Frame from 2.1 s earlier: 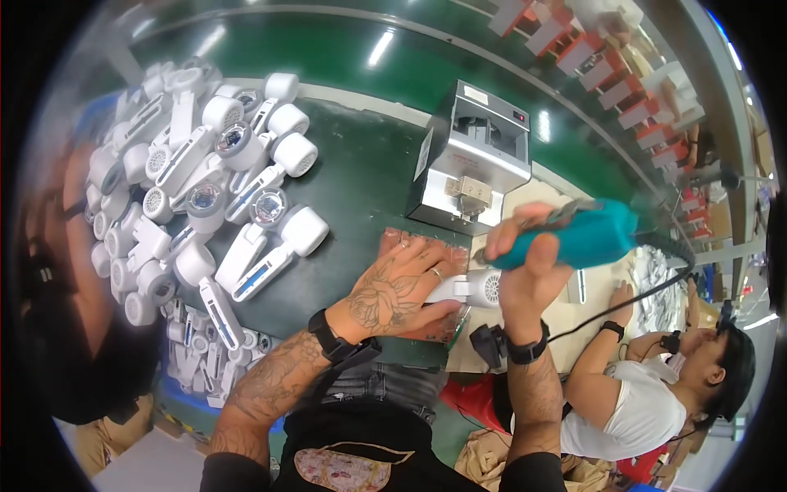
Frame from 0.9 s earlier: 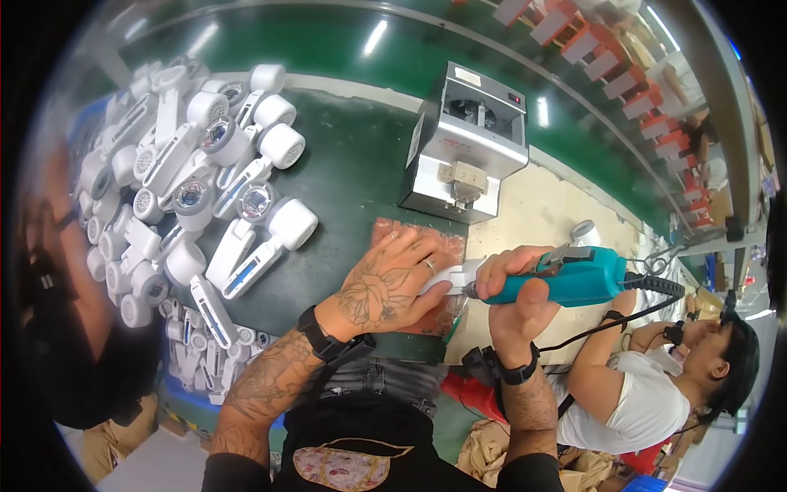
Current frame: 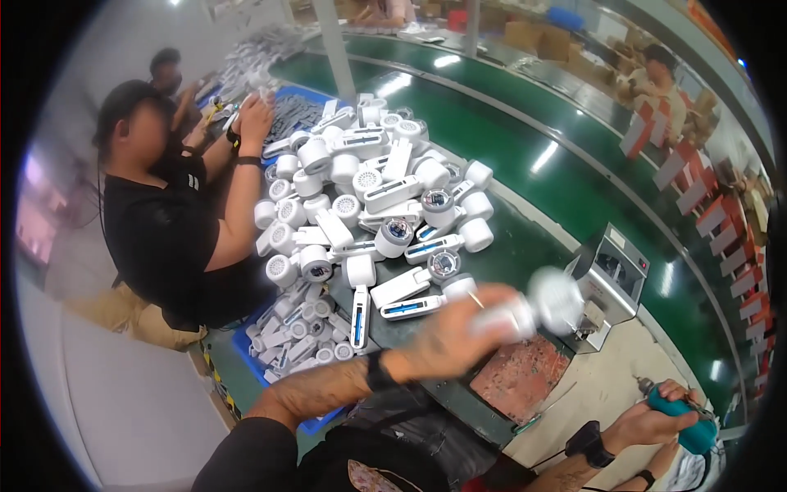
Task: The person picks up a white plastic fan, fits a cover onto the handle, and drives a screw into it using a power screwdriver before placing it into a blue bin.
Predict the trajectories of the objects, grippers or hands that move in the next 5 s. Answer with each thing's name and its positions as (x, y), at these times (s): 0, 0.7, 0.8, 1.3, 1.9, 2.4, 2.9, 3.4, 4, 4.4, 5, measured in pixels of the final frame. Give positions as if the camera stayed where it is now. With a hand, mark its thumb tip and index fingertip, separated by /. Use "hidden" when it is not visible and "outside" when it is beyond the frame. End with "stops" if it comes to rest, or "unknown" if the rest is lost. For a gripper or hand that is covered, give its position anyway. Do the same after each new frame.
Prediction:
teal power screwdriver: (680, 416) (646, 393) (634, 417) outside (610, 441) (659, 337) (653, 326) (643, 319) (632, 374) (631, 368) (648, 317)
white handheld plastic fan: (655, 393) (655, 393) (655, 393) (650, 396) (575, 396) (558, 384) stops
left hand: (504, 328)/(510, 299) (537, 280)/(544, 264) (591, 346)/(592, 338) (644, 411)/(637, 390) (551, 401)/(560, 387) (540, 393)/(562, 364) stops
right hand: (695, 421)/(689, 391) (639, 388)/(636, 375) (627, 409)/(623, 389) (576, 490)/(589, 466) (599, 439)/(596, 418) (652, 334)/(639, 308) (640, 312)/(625, 302) (631, 310)/(617, 309) (618, 370)/(606, 357) (619, 360)/(607, 355) (635, 304)/(621, 302)

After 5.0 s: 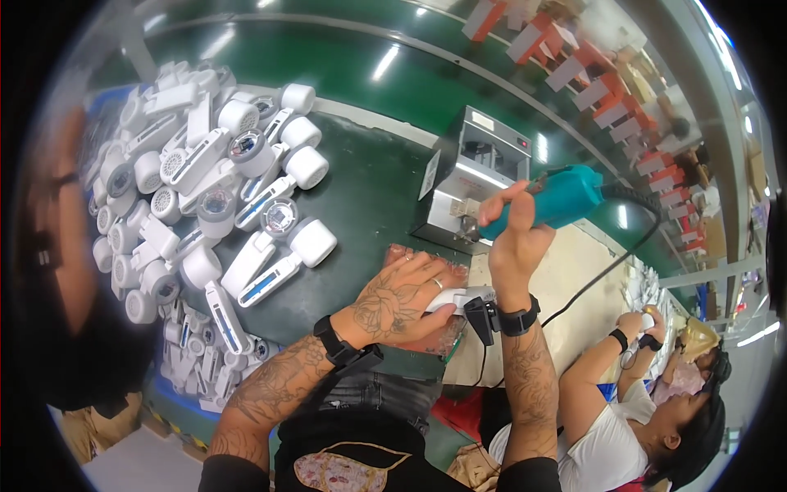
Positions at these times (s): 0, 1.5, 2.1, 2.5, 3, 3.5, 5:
teal power screwdriver: (548, 203) (628, 289) (590, 283) (590, 291) (566, 288) (560, 288) (576, 369)
white handheld plastic fan: hidden hidden hidden hidden hidden (651, 265) (571, 272)
left hand: (447, 312)/(457, 276) (427, 323)/(434, 295) (151, 148)/(160, 130) (425, 322)/(429, 307) (414, 330)/(418, 311) (410, 327)/(412, 313) (547, 282)/(539, 263)
right hand: (527, 192)/(507, 192) (645, 286)/(627, 257) (585, 273)/(578, 256) (575, 282)/(571, 263) (549, 282)/(547, 261) (545, 285)/(536, 263) (563, 368)/(559, 340)

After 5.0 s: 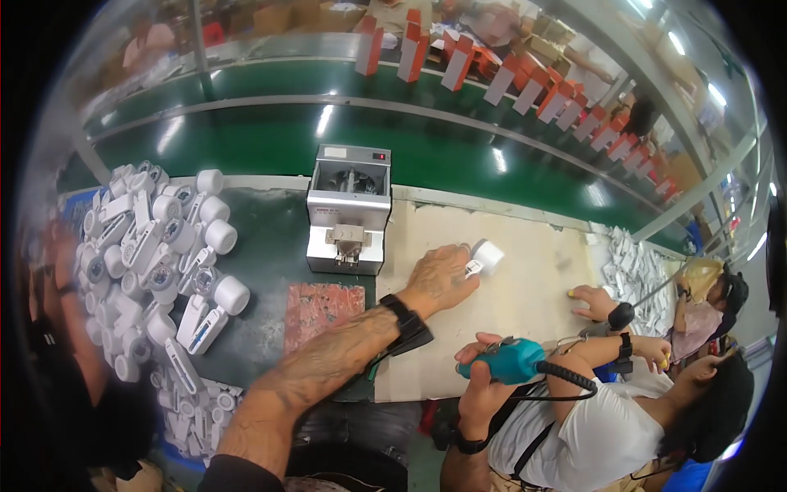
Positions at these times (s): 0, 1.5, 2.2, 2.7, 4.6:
teal power screwdriver: (507, 362) (407, 235) (401, 258) (409, 232) (542, 250)
white handheld plastic fan: (480, 261) (336, 304) (331, 306) (335, 302) (341, 329)
left hand: (472, 279)/(462, 263) (355, 329)/(356, 292) (355, 330)/(357, 292) (357, 329)/(357, 292) (353, 334)/(354, 303)
right hand: (479, 364)/(482, 335) (378, 236)/(373, 230) (372, 261)/(375, 260) (380, 226)/(373, 227) (547, 236)/(525, 219)

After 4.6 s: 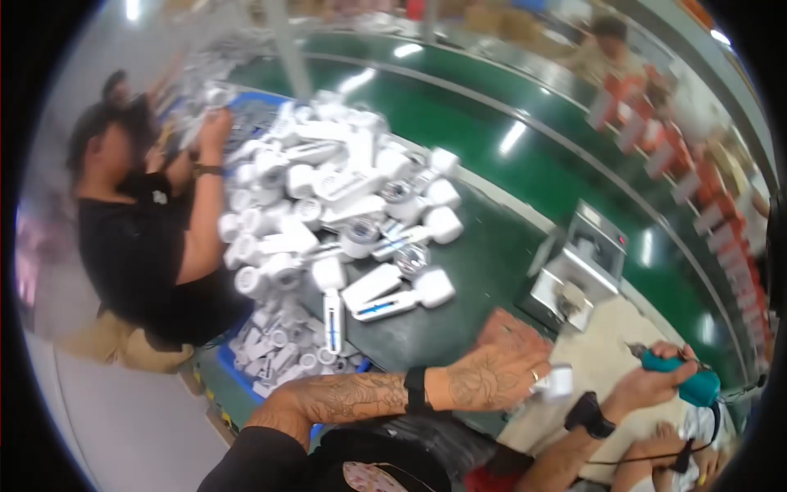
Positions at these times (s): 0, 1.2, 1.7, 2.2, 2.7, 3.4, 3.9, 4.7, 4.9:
teal power screwdriver: (682, 375) (633, 368) (631, 374) (627, 367) (626, 371) stops
left hand: (521, 378)/(538, 352) (467, 335)/(451, 334) (494, 369)/(500, 372) (507, 369)/(515, 363) (527, 268)/(515, 276) (526, 279)/(518, 287) (530, 285)/(515, 294) stops
right hand: (692, 367)/(684, 345) (625, 359)/(625, 343) (619, 366)/(618, 344) stops

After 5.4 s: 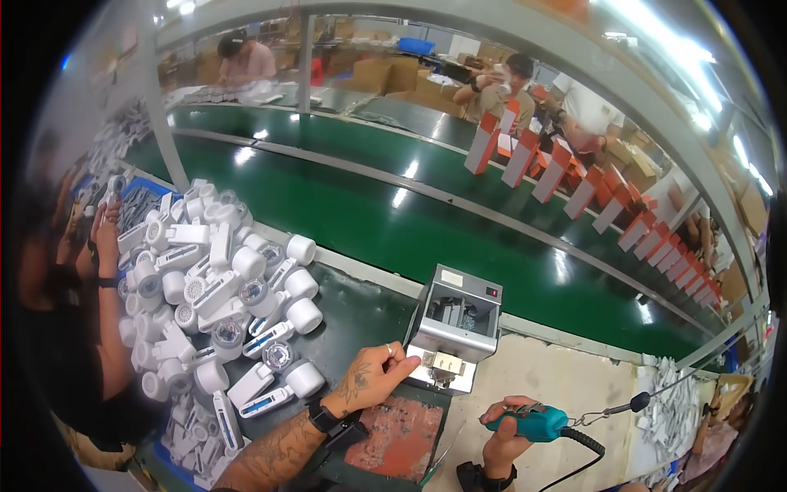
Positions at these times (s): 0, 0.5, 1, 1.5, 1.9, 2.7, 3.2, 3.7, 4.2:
teal power screwdriver: (531, 423) (531, 421) (531, 420) (528, 421) (529, 418) (527, 422) (523, 417) (521, 411) (526, 410)
right hand: (508, 418)/(513, 397) (508, 418)/(514, 397) (508, 418)/(513, 395) (504, 419)/(512, 398) (502, 415)/(511, 396) (501, 417)/(510, 396) (492, 412)/(506, 395) (498, 414)/(515, 378) (506, 406)/(521, 375)

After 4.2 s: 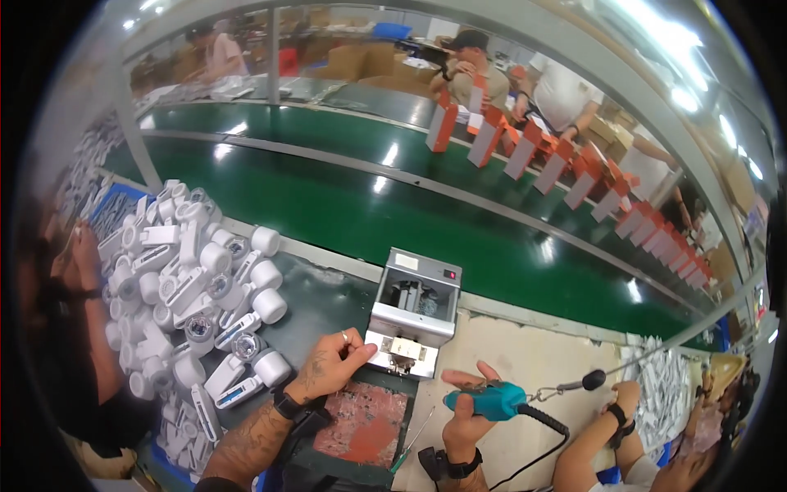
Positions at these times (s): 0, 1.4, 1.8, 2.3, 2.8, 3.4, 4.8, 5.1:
teal power screwdriver: (489, 401) (485, 395) (482, 398) (480, 398) (479, 398) (478, 400) (481, 368) (488, 354)
left hand: (370, 349)/(358, 360) (375, 350)/(361, 361) (374, 350)/(361, 362) (372, 350)/(361, 361) (372, 350)/(361, 361) (373, 350)/(361, 361) (366, 337)/(353, 344) (370, 336)/(357, 346)
right hand: (465, 397)/(485, 364) (454, 391)/(472, 366) (451, 393)/(468, 368) (447, 390)/(465, 368) (448, 390)/(465, 368) (446, 392)/(463, 371) (451, 366)/(463, 353) (466, 350)/(471, 343)

